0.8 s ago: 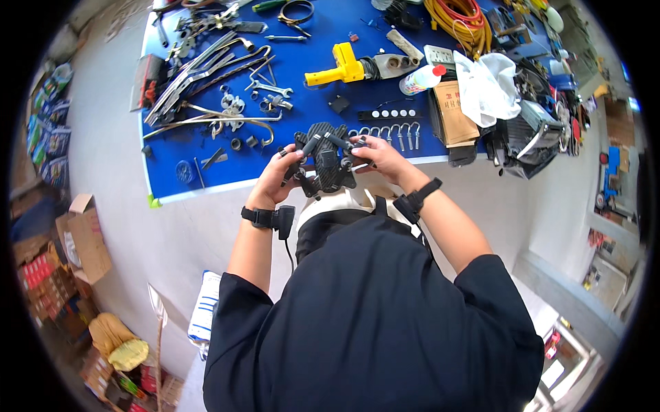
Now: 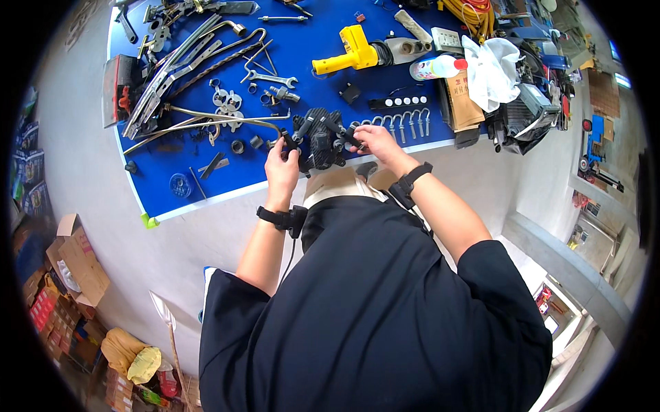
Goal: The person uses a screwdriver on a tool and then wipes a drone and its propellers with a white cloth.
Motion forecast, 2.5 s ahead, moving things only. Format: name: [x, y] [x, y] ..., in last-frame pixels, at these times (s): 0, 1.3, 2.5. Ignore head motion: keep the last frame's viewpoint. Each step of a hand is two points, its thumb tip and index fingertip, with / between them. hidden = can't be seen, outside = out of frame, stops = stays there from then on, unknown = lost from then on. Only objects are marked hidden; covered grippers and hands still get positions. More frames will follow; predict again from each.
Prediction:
black folding drone: [321, 139] [324, 136] [335, 131]
left hand: [294, 150]/[283, 137] [297, 156]/[294, 139] [309, 151]/[303, 130]

